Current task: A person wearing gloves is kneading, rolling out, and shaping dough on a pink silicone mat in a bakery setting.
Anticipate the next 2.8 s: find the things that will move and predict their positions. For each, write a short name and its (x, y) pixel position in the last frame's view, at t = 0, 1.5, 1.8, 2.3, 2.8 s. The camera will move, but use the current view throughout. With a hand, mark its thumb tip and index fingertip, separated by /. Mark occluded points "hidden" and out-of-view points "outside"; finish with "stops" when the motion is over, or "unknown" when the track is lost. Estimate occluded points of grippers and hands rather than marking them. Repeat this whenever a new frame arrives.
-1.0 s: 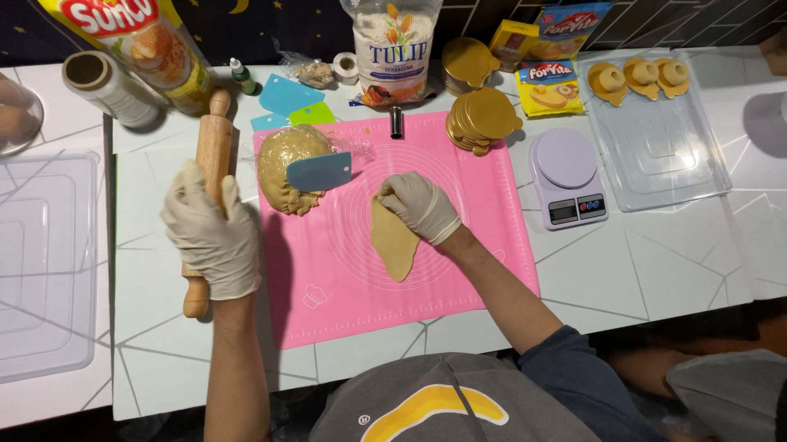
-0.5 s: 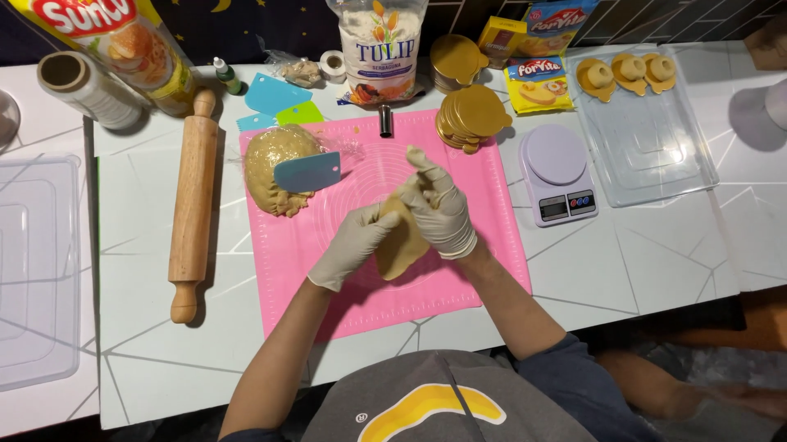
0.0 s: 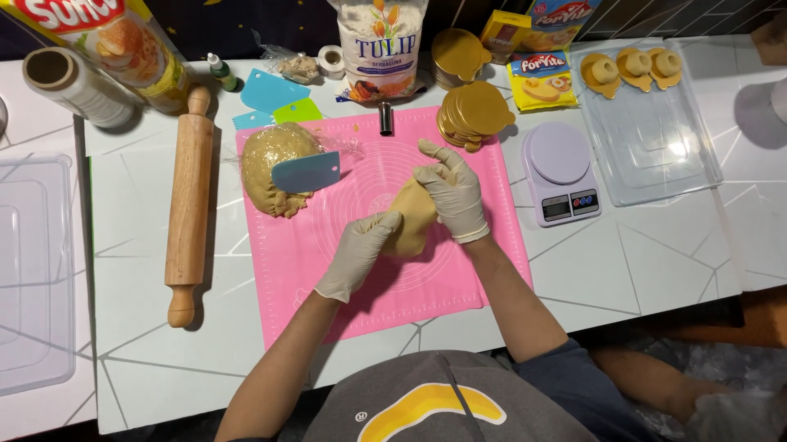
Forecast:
flattened piece of dough: (412, 217) (390, 198) (380, 202) (375, 203) (393, 206)
left hand: (396, 220)/(401, 221) (389, 199)/(401, 189) (375, 203)/(385, 187) (370, 215)/(382, 195) (381, 210)/(368, 190)
right hand: (415, 169)/(424, 145) (414, 174)/(396, 170) (389, 203)/(391, 182) (378, 222)/(377, 203) (403, 204)/(401, 193)

